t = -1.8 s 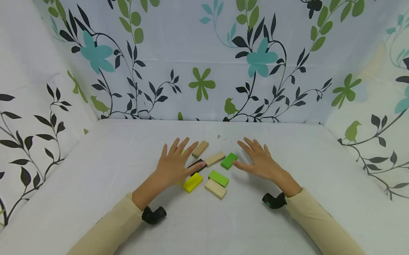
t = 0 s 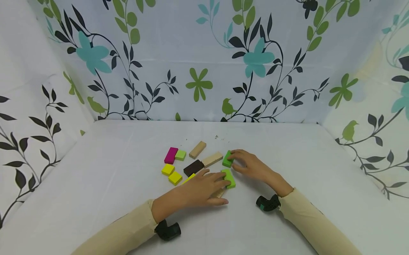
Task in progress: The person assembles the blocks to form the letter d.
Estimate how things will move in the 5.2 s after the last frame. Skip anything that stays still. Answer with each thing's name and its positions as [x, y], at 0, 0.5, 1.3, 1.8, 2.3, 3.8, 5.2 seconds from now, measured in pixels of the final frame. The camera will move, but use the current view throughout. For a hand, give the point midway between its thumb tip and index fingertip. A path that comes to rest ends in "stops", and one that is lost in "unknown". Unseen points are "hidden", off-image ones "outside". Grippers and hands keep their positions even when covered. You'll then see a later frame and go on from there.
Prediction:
dark brown block: [193, 168] [193, 168] [193, 168] [194, 168] [196, 167] [215, 178] [233, 195]
pale striped wooden block: [219, 194] [219, 194] [219, 194] [219, 194] [219, 194] [219, 193] [225, 214]
left hand: [224, 191] [226, 189] [226, 188] [210, 176] [195, 172] [213, 189] [228, 208]

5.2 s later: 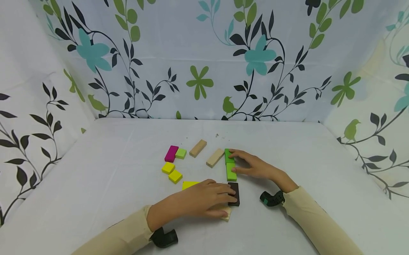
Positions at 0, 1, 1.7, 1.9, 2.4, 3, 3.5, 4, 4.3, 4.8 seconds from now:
pale striped wooden block: [224, 213] [223, 213] [229, 226] [233, 228] [237, 220] [237, 214] stops
left hand: [228, 207] [223, 205] [223, 224] [226, 229] [229, 231] [228, 226] [230, 224] [221, 196] [216, 181] [210, 174]

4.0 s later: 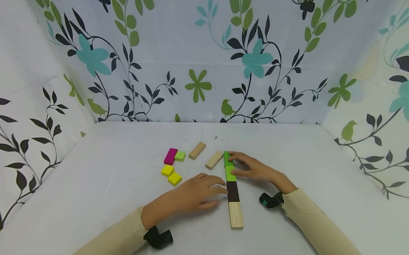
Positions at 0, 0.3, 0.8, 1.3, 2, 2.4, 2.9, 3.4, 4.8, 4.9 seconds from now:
light wooden block: [214, 159] [214, 159] [215, 159] [213, 168] [215, 176] stops
left hand: [220, 197] [215, 183] [209, 176] [205, 182] [205, 188] [205, 188] [206, 187] [207, 184] [193, 186] [193, 187]

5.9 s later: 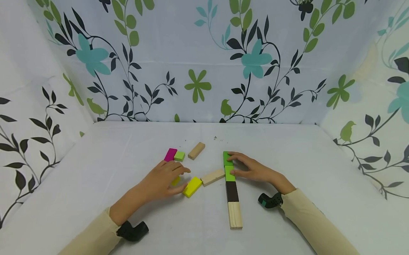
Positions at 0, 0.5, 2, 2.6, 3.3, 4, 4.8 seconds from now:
magenta block: [171, 154] [172, 153] [148, 180] [159, 202] [177, 210] [182, 208] [183, 209]
left hand: [185, 179] [172, 169] [149, 185] [160, 206] [175, 215] [180, 214] [185, 190]

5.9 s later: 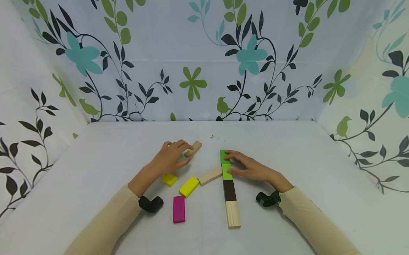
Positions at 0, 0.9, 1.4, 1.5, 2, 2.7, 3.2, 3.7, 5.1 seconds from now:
tan wooden block: [193, 149] [194, 152] [197, 155] [199, 156] [204, 174] [211, 206] [210, 216] [204, 224] [195, 229]
left hand: [189, 154] [189, 157] [190, 158] [191, 161] [195, 177] [203, 205] [203, 217] [198, 226] [192, 229]

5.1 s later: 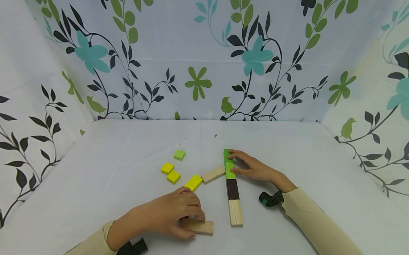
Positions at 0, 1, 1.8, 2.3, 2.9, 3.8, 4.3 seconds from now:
small yellow square block: [174, 177] [173, 180] [170, 182] [176, 182] [188, 192] [214, 216] [225, 229]
left hand: [196, 227] [173, 182] [170, 185] [176, 185] [189, 194] [214, 217] [224, 229]

